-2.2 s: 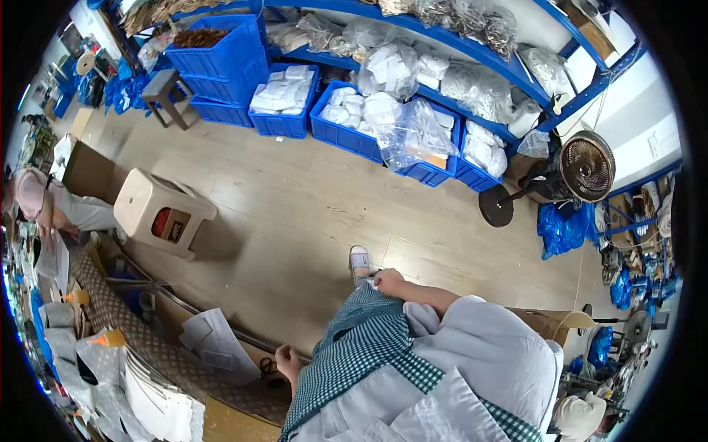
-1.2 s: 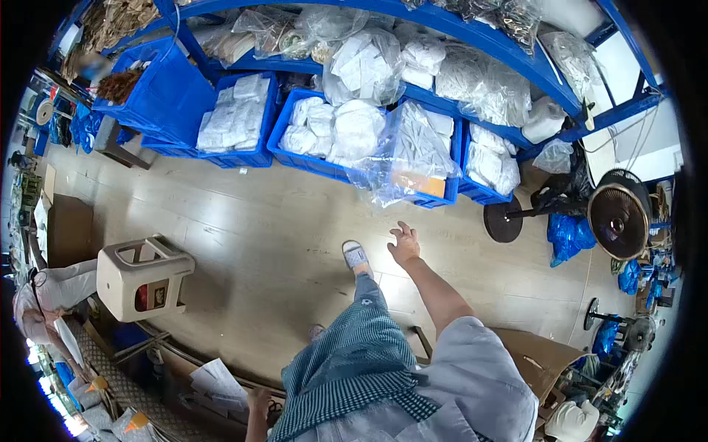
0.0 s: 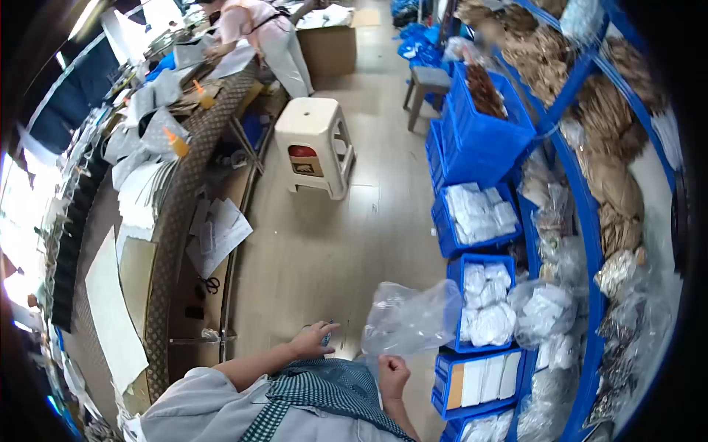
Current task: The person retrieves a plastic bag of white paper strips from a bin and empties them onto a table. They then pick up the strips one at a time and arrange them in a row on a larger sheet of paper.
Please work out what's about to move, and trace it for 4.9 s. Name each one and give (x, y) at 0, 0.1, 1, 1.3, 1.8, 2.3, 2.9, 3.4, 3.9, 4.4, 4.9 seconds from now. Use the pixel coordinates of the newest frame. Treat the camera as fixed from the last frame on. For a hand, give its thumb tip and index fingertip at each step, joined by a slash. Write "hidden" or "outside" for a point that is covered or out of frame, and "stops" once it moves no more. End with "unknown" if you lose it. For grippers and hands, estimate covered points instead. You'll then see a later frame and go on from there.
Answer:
clear plastic bag: (409, 318) (360, 296) (173, 203) (149, 246) (95, 214) (61, 202) (49, 206) (60, 189) (68, 177) (100, 223) (133, 220)
pile of white paper strips: (389, 329) (361, 314) (258, 247) (228, 241) (149, 205) (103, 232) (113, 245) (107, 247) (130, 246) stops
left hand: (332, 353)/(338, 326) (324, 353)/(335, 318) (124, 214)/(138, 206) (110, 254)/(117, 248) (87, 275)/(89, 272) (124, 275)/(128, 272) (121, 277)/(125, 274) (120, 275)/(123, 271) (110, 271)/(117, 265) (100, 223)/(107, 214) (140, 244)/(145, 234)
right hand: (381, 357)/(382, 360) (342, 348)/(343, 349) (249, 235)/(251, 248) (207, 219)/(216, 232) (119, 179)/(126, 188) (61, 200)/(69, 196) (41, 179)/(46, 182) (46, 134)/(50, 138) (82, 129)/(81, 123) (130, 230)/(132, 236) (160, 233)/(163, 229)

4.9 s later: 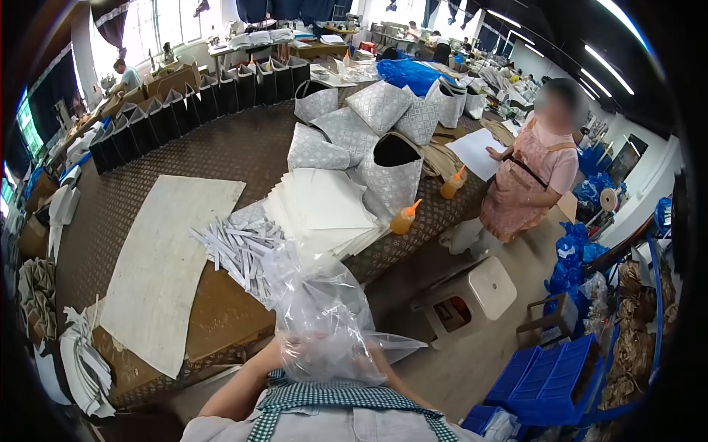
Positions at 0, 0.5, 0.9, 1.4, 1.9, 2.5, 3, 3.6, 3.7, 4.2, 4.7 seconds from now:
clear plastic bag: (326, 315) (393, 390) (393, 431) (360, 427) outside outside outside hidden hidden hidden hidden
left hand: (315, 353)/(325, 341) (392, 429)/(398, 423) (397, 438)/(404, 405) (361, 394)/(363, 381) outside outside outside outside outside outside outside
right hand: (346, 357)/(346, 345) (411, 415)/(413, 405) (401, 428)/(390, 415) outside outside outside outside outside outside outside outside

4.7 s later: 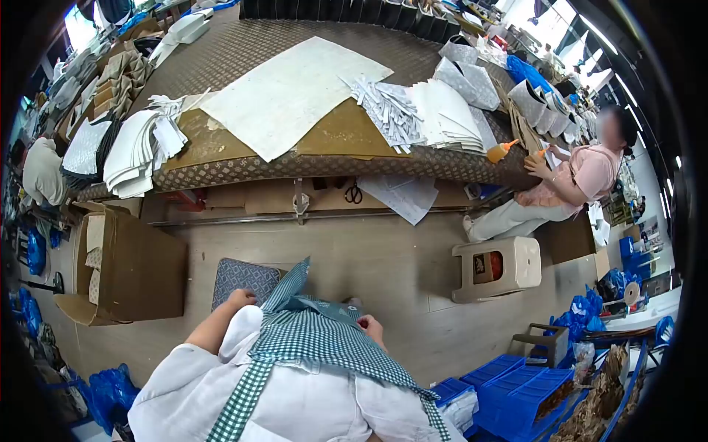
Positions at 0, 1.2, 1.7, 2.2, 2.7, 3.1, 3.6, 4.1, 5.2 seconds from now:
pile of white paper strips: (387, 110) (387, 110) (387, 110) (387, 110) (387, 110) (387, 110) (382, 103) (339, 95) (310, 104)
left hand: (255, 301)/(253, 297) (228, 166)/(227, 153) (221, 142)/(218, 133) (226, 138)/(219, 132) (221, 139)/(219, 130) (254, 162)/(260, 142) (255, 158)/(261, 150) (256, 176)/(258, 155) (254, 115)/(253, 114)
right hand: (355, 323)/(357, 321) (332, 223)/(333, 228) (281, 218)/(284, 224) (275, 215)/(280, 219) (281, 197)/(281, 194) (366, 124)/(385, 115) (373, 121)/(398, 107) (350, 102)/(352, 89) (297, 126)/(299, 123)

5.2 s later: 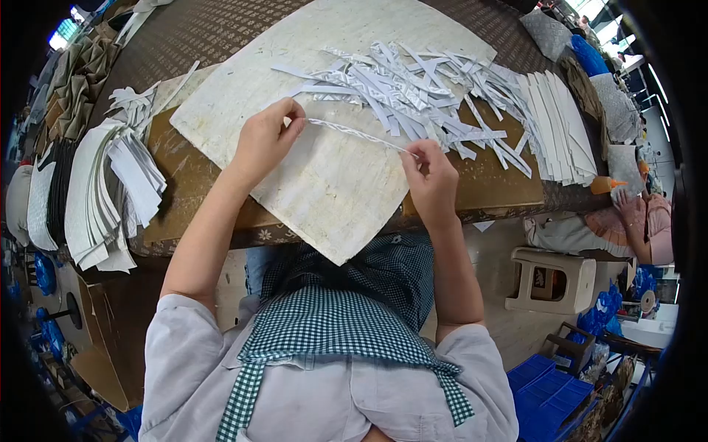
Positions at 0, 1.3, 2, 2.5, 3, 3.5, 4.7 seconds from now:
white paper strip: (354, 133) (317, 234) (321, 238) stops
white paper strip: hidden hidden hidden hidden (329, 139) (326, 202) (340, 238)
left hand: (302, 124)/(299, 121) (288, 201)/(289, 194) (283, 225)/(301, 213) (277, 200)/(291, 195) (287, 118)/(290, 112) (283, 178)/(283, 177) (332, 230)/(327, 203)
right hand: (404, 155)/(411, 152) (366, 266)/(362, 262) (356, 263)/(364, 250) (415, 174)/(416, 170) (358, 170)/(362, 166) (366, 224)/(368, 222) (374, 240)/(380, 239)

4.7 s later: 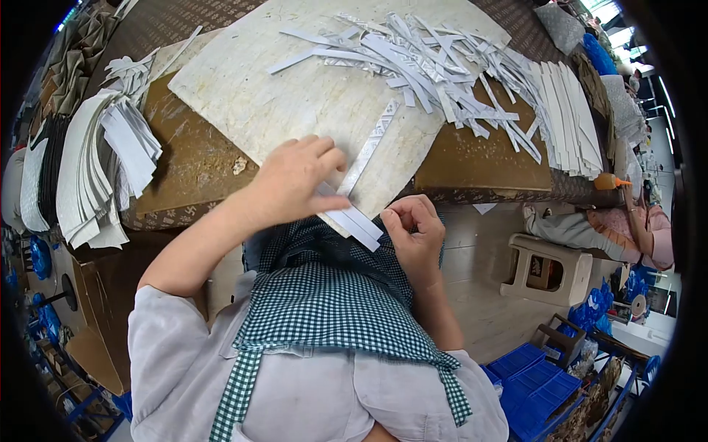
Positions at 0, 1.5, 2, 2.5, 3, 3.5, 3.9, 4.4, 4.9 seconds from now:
white paper strip: (347, 209) (333, 201) stops
white paper strip: (368, 148) (340, 190) (345, 194) stops
white paper strip: (301, 57) (301, 57) (323, 50) (284, 33) (376, 165) (359, 176) (352, 179) stops
white paper strip: hidden hidden hidden hidden (302, 45) (302, 45) (302, 45) (302, 45) (315, 68)
left hand: (342, 199)/(338, 171) (309, 156)/(304, 150) (294, 84)/(291, 76) (233, 48)/(228, 53) (325, 148)/(329, 146) (321, 141)/(317, 140) (314, 143)/(311, 139) (312, 142)/(307, 139) (317, 61)/(312, 49)
right hand: (385, 213)/(392, 212) (376, 215)/(378, 209) (400, 213)/(406, 212) (410, 206)/(416, 201) (419, 191)/(422, 168) (398, 205)/(404, 196) (389, 207)/(393, 204) (385, 205)/(389, 202) (426, 204)/(430, 205)

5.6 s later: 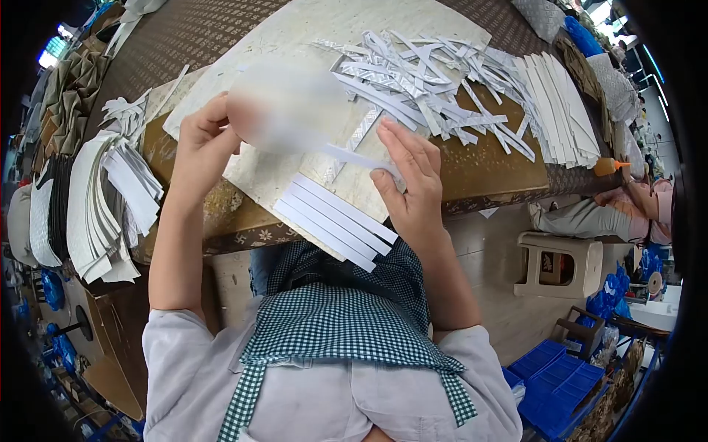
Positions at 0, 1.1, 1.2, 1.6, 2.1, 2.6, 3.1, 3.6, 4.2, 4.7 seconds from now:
white paper strip: (326, 150) (354, 195) (354, 195) (352, 200) stops
white paper strip: (355, 140) (355, 140) (355, 140) (355, 140) (355, 140) (355, 140) (374, 130) (377, 162) (379, 167) (361, 183)
left hand: (256, 117)/(264, 114) (306, 165)/(301, 165) (307, 166)/(302, 166) (307, 166)/(302, 164) (340, 170)/(327, 162) (341, 136)/(324, 135) (349, 157)/(337, 155) (318, 161)/(321, 158) (304, 194)/(308, 178) (319, 150)/(321, 147)
right hand: (378, 170)/(382, 132) (397, 220)/(403, 216) (397, 221)/(402, 217) (393, 225)/(397, 223) (390, 224)/(394, 222) (391, 224)/(395, 221) (389, 225)/(395, 223) (414, 204)/(431, 170) (407, 202)/(405, 192) (399, 207)/(400, 197)

